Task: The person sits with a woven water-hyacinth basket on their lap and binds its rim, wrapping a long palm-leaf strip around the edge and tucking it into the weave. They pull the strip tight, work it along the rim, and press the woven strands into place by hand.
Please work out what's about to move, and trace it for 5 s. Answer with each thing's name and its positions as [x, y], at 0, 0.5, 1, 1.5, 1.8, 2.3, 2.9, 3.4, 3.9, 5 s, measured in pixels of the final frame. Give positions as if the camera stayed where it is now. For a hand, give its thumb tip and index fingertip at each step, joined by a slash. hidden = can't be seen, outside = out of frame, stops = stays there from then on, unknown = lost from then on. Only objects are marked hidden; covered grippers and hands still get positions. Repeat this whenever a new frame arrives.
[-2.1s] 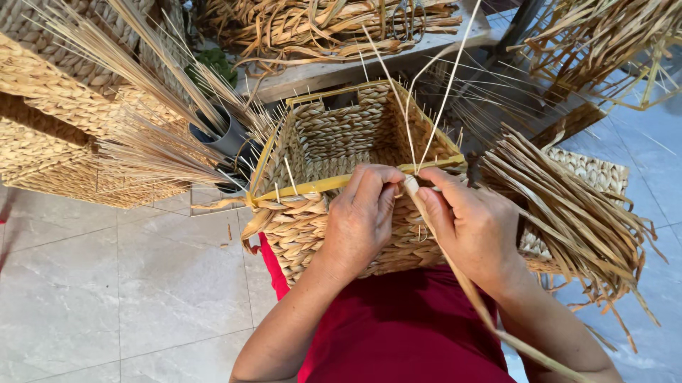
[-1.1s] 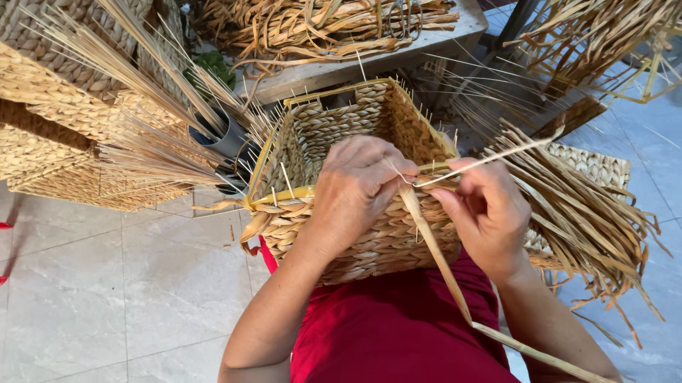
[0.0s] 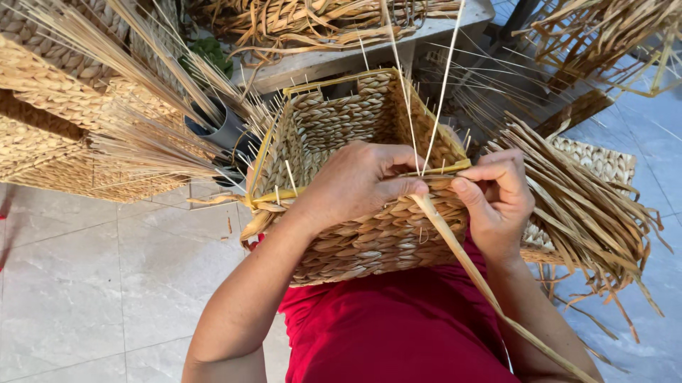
long dried leaf strip with a kink: [490, 298] [501, 316] [509, 318] [517, 318] [510, 312] [510, 312] [507, 311] [491, 317] [495, 318] [592, 123]
long dried leaf strip: hidden hidden hidden [580, 171] [661, 183] [477, 251] [458, 174] [435, 179] [445, 189] [464, 233]
left hand: [426, 186]/[425, 167] [423, 179]/[418, 172] [420, 178]/[413, 169] [423, 177]/[416, 163] [416, 215]/[403, 192] [464, 251]/[461, 236] [414, 185]/[413, 172] [410, 203]/[409, 193] [414, 184]/[415, 170] [440, 181]/[435, 176]
right hand: [455, 181]/[468, 178] [494, 181]/[492, 176] [550, 167]/[558, 163] [581, 159]/[585, 155] [654, 192]/[650, 183] [482, 266]/[487, 237] [458, 176]/[465, 162] [426, 186]/[435, 171] [450, 215]/[432, 206] [462, 200]/[463, 192]

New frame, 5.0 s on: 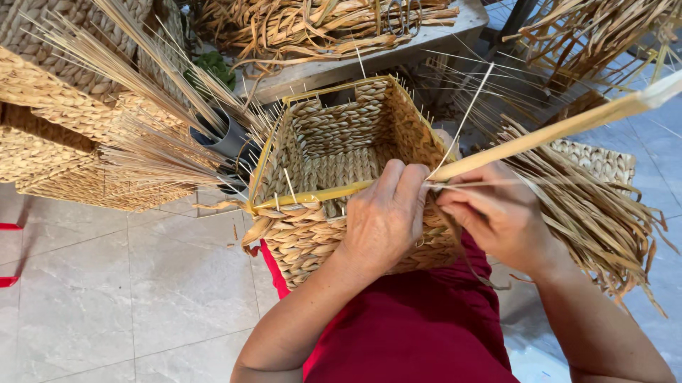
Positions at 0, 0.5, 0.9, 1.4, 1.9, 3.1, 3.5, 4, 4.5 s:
long dried leaf strip with a kink: [570, 124] [572, 163] [577, 160] [522, 172] [559, 162] [572, 194] [573, 225] [554, 260] [553, 254]
long dried leaf strip: [456, 234] [455, 231] [454, 228] [459, 227] [452, 213] hidden [403, 165] [360, 128] [346, 94]
left hand: [425, 184]/[420, 179] [423, 179]/[422, 166] [432, 179]/[430, 173] [405, 169]/[396, 158] [426, 177]/[425, 165] [435, 196]/[443, 182] [430, 209]/[440, 191] [431, 203]/[441, 189] [430, 212]/[446, 186]
right hand: [449, 201]/[449, 193] [437, 191]/[441, 183] [497, 189]/[502, 150] [497, 181]/[492, 178] [442, 217]/[465, 184] [656, 118]/[663, 94] [457, 198]/[461, 182] [463, 197]/[453, 178] [470, 176]/[466, 164]

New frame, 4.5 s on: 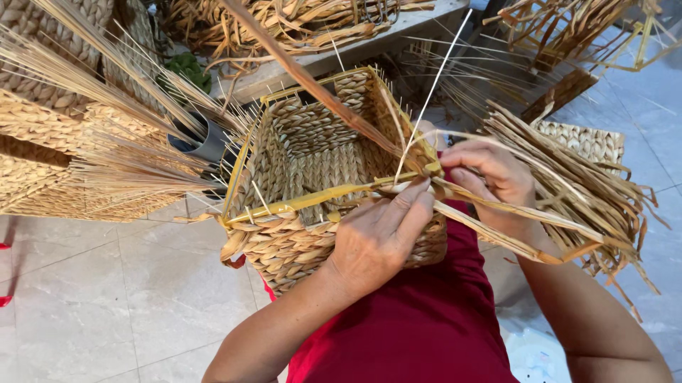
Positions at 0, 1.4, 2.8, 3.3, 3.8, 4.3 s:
long dried leaf strip with a kink: [538, 255] [532, 272] [482, 224] [488, 227] [476, 230] [499, 191]
long dried leaf strip: [320, 94] [454, 183] [492, 117] [548, 117] [539, 115] [514, 123]
left hand: [411, 216]/[425, 188] [425, 224]/[427, 203] [406, 195]/[384, 175] [421, 191]/[423, 170] [408, 184]/[408, 172] [414, 179]/[421, 161]
right hand: [452, 173]/[447, 161] [442, 162]/[441, 162] [537, 69]/[536, 71] outside [628, 59]/[604, 58] [478, 196]/[477, 180]

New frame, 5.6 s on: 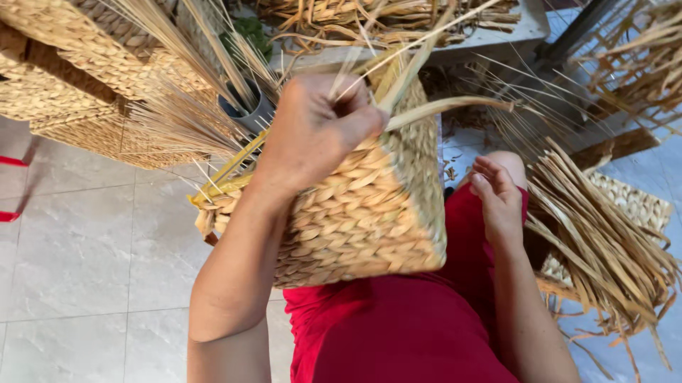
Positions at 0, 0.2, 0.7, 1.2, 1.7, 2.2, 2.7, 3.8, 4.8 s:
rectangular woven basket with yellow rim: [336, 181] [349, 187] [410, 153] [401, 153] [395, 143] [380, 135] [372, 136] [380, 138] [375, 134]
long dried leaf strip with a kink: [458, 102] [424, 103] [437, 147] [387, 221] [373, 205] [377, 197] [335, 219] [356, 221] [393, 151]
long dried leaf strip: [418, 59] [387, 38] [442, 31] [415, 123] [397, 119] [356, 37] [351, 36] [365, 159] [336, 156]
left hand: [379, 118]/[365, 133] [281, 110]/[262, 129] [288, 95]/[277, 102] [278, 150]/[276, 149] [276, 149]/[267, 131] [267, 141]/[261, 138] [267, 136]/[266, 131] [279, 137]/[280, 132] [275, 131]/[271, 126]
right hand: [474, 169]/[476, 152] [498, 132]/[502, 120] [532, 158]/[525, 144] [516, 198]/[521, 173] [518, 183]/[530, 154] [322, 157]/[312, 138] [271, 146]/[271, 139] [351, 164]/[334, 143] [299, 144]/[292, 129]

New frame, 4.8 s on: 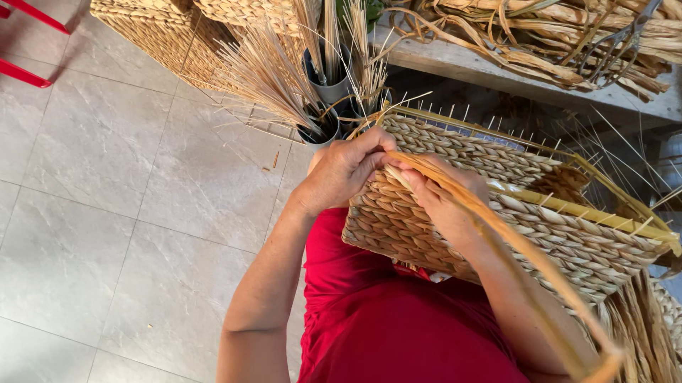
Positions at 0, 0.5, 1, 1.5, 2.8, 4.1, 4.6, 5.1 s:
rectangular woven basket with yellow rim: [506, 213] [505, 210] [511, 209] [513, 209] [504, 206] [508, 209] [515, 201] [514, 202]
long dried leaf strip with a kink: [522, 245] [530, 192] [528, 231] [513, 224] [452, 192] [470, 269] [477, 268] [489, 231]
long dried leaf strip: [442, 207] [460, 255] [481, 262] [485, 263] [548, 136] [512, 219] [523, 213] [526, 220]
left hand: [388, 156]/[386, 149] [402, 162]/[406, 156] [409, 163]/[417, 155] [409, 160]/[410, 152] [409, 160]/[408, 155] [414, 167]/[417, 152] [423, 173]/[427, 163] [414, 171]/[423, 163]
right hand: [406, 177]/[404, 157] [479, 195]/[490, 169] [532, 238]/[545, 232] [483, 242]/[494, 224] [416, 173]/[423, 172] [508, 228]/[526, 223] [527, 231]/[544, 221] [488, 235]/[490, 221]

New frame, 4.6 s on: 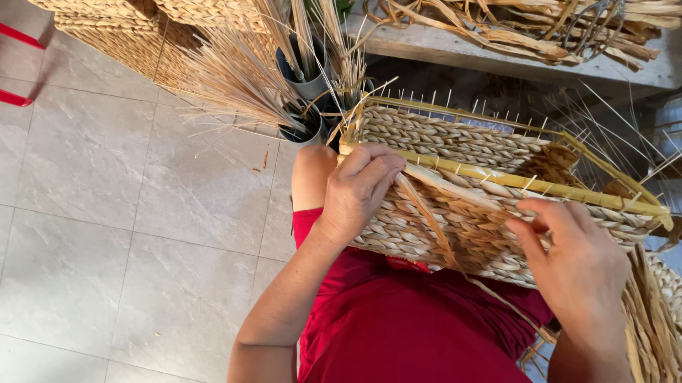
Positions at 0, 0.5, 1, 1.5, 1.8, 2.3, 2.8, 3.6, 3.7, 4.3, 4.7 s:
rectangular woven basket with yellow rim: [492, 194] [493, 194] [493, 193] [494, 196] [496, 192] [502, 191] [502, 192] [507, 194] [505, 193] stops
long dried leaf strip with a kink: [458, 266] [469, 226] [551, 185] [553, 187] [520, 196] [520, 212] [514, 208] [482, 189] [481, 188] [505, 191] [569, 220]
long dried leaf strip: [501, 206] [507, 211] [486, 209] [487, 229] [471, 218] [495, 232] [496, 235] [478, 180] [472, 176] [537, 166] [477, 190]
left hand: [398, 171]/[400, 161] [390, 169]/[398, 160] [406, 166]/[405, 154] [414, 164]/[417, 156] [415, 164]/[423, 157] [427, 161]/[430, 156] [418, 171]/[425, 162] [441, 181]/[446, 166] [437, 177]/[442, 165] [436, 168]/[438, 160] [427, 171]/[428, 161]
right hand: [509, 223]/[526, 211] [469, 230]/[470, 216] [448, 205]/[443, 189] [423, 177]/[429, 173] [468, 189]/[480, 168] [506, 214]/[530, 213] [511, 215]/[533, 210] [477, 192]/[486, 174] [469, 182]/[476, 174] [501, 182]/[517, 169] [442, 173]/[444, 157]

